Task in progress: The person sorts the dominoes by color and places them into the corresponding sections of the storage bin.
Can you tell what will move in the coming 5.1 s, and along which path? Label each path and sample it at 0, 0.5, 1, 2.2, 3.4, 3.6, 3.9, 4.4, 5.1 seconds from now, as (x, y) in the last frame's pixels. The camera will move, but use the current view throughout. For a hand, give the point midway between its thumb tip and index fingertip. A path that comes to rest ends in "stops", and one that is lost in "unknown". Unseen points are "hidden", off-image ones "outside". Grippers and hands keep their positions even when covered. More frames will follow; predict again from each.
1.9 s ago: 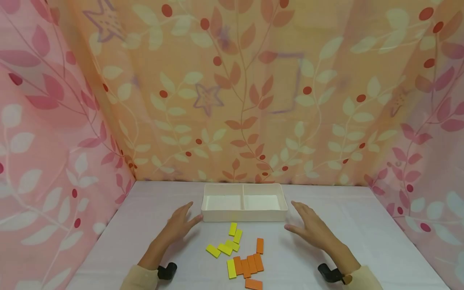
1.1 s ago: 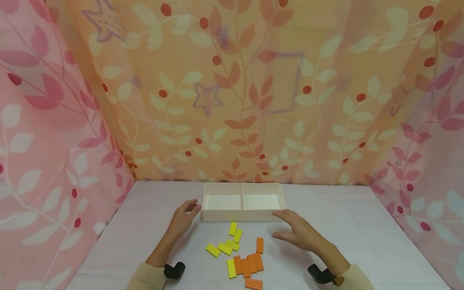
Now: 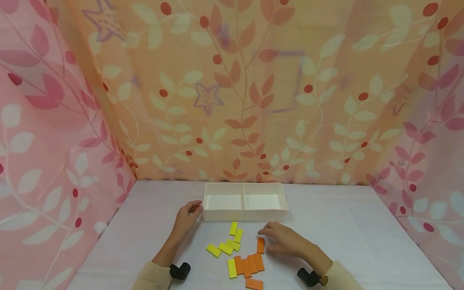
orange domino: (261, 245) (261, 246) (260, 246) (261, 244) (263, 231) (263, 228) (263, 224) (263, 217) (261, 205)
right hand: (260, 246) (259, 251) (258, 251) (258, 249) (261, 234) (261, 231) (261, 228) (261, 221) (260, 207)

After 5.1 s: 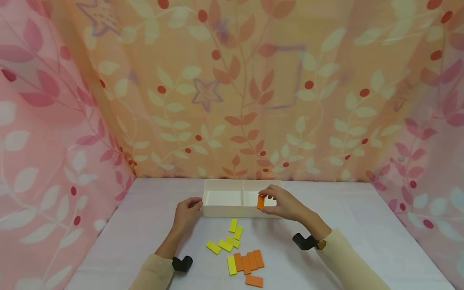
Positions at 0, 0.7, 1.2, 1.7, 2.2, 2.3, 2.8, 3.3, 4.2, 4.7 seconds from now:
orange domino: (261, 202) (252, 192) (244, 190) (234, 189) (224, 191) (222, 193) (215, 197) (211, 201) stops
right hand: (260, 205) (251, 195) (242, 192) (232, 193) (222, 195) (220, 195) (214, 199) (208, 201) (221, 198) (236, 217)

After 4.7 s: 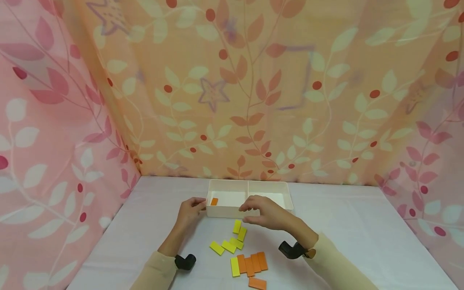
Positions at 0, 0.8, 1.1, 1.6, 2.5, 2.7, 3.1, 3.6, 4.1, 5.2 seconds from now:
orange domino: (262, 261) (262, 261) (262, 261) (262, 261) (262, 260) (262, 260) (261, 260) (262, 260) (262, 258) (260, 250)
right hand: (240, 219) (250, 238) (255, 246) (260, 256) (259, 266) (259, 266) (259, 266) (259, 266) (260, 264) (258, 254)

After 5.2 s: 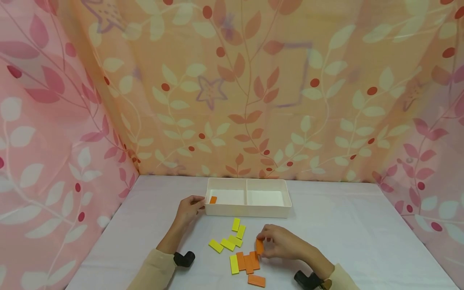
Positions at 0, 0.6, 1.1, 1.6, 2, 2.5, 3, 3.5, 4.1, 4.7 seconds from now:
orange domino: (259, 247) (259, 235) (260, 226) (257, 214) (256, 210) (253, 205) (247, 196) (238, 193) (231, 189) (222, 190)
right hand: (257, 252) (258, 238) (257, 229) (255, 217) (254, 213) (251, 208) (245, 200) (236, 196) (228, 192) (220, 195)

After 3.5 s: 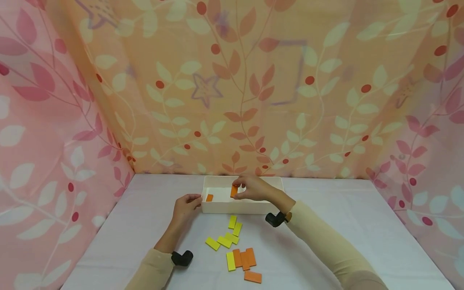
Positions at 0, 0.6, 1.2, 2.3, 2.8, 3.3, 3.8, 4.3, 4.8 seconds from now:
orange domino: (234, 191) (227, 187) (219, 188) (214, 198) stops
right hand: (232, 194) (224, 190) (217, 193) (210, 196) (212, 195) (216, 203) (223, 210) (233, 213) (240, 224)

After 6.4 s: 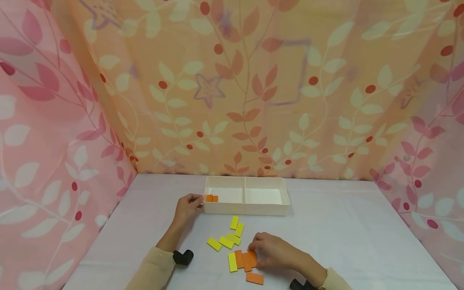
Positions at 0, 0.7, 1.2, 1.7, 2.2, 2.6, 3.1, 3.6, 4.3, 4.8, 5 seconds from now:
orange domino: (252, 259) (253, 260) (253, 259) (253, 258) (257, 253) (258, 244) (259, 236) (260, 226) (260, 209) (259, 201) (259, 199)
right hand: (251, 262) (250, 264) (250, 264) (251, 263) (253, 257) (256, 249) (257, 239) (258, 229) (259, 212) (258, 203) (257, 201)

